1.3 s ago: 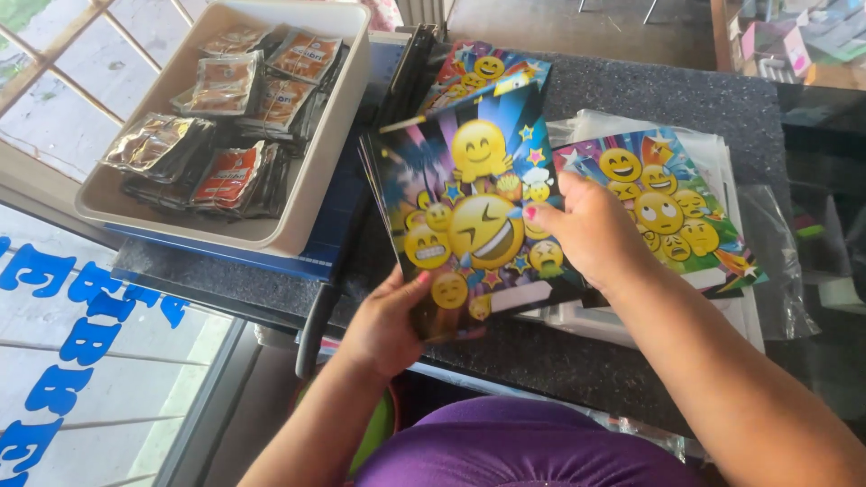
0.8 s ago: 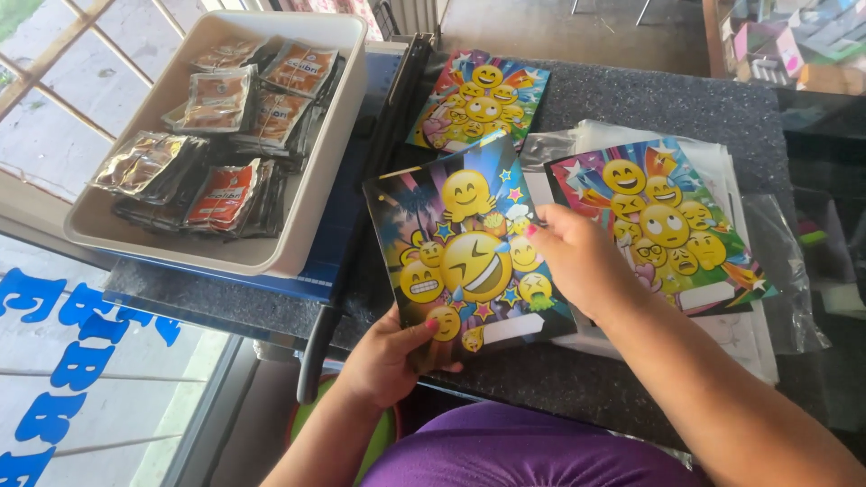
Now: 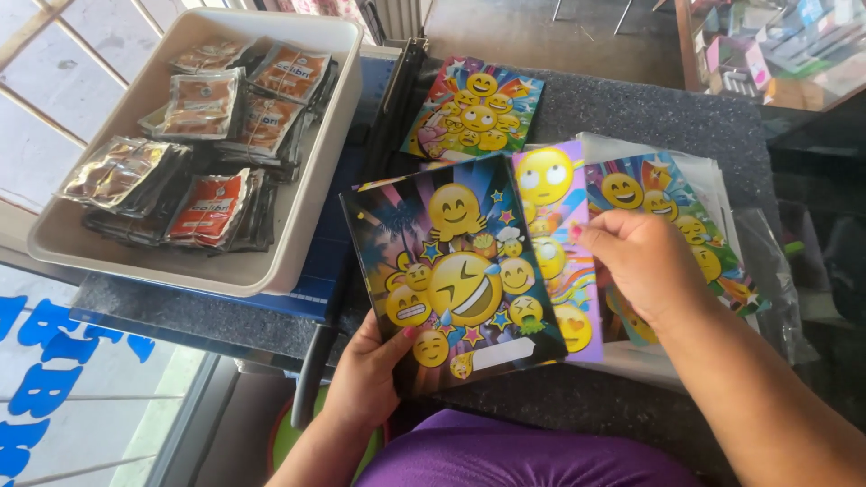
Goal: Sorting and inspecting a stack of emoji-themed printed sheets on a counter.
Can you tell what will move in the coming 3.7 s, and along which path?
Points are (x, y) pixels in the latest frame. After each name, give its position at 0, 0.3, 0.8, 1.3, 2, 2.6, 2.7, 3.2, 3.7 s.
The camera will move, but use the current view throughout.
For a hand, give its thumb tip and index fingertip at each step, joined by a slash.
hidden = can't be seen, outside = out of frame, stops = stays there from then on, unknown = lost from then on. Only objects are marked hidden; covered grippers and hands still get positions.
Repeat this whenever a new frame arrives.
stack of emoji sheets with black top sheet: (456, 277) (455, 289) (457, 292) (455, 284) (468, 284) (466, 291) stops
purple emoji sheet: (555, 246) (583, 170) (555, 118) (476, 133) stops
purple emoji sheet: hidden hidden hidden hidden hidden (572, 278) (567, 280) (621, 242) (646, 248)
right hand: (578, 234)/(576, 252) (640, 155)/(645, 170) (606, 101)/(612, 110) (521, 124)/(538, 127) (536, 245)/(532, 261) (603, 234)/(599, 244) (590, 248)/(585, 247) (696, 218)/(692, 194) (698, 223)/(710, 204)

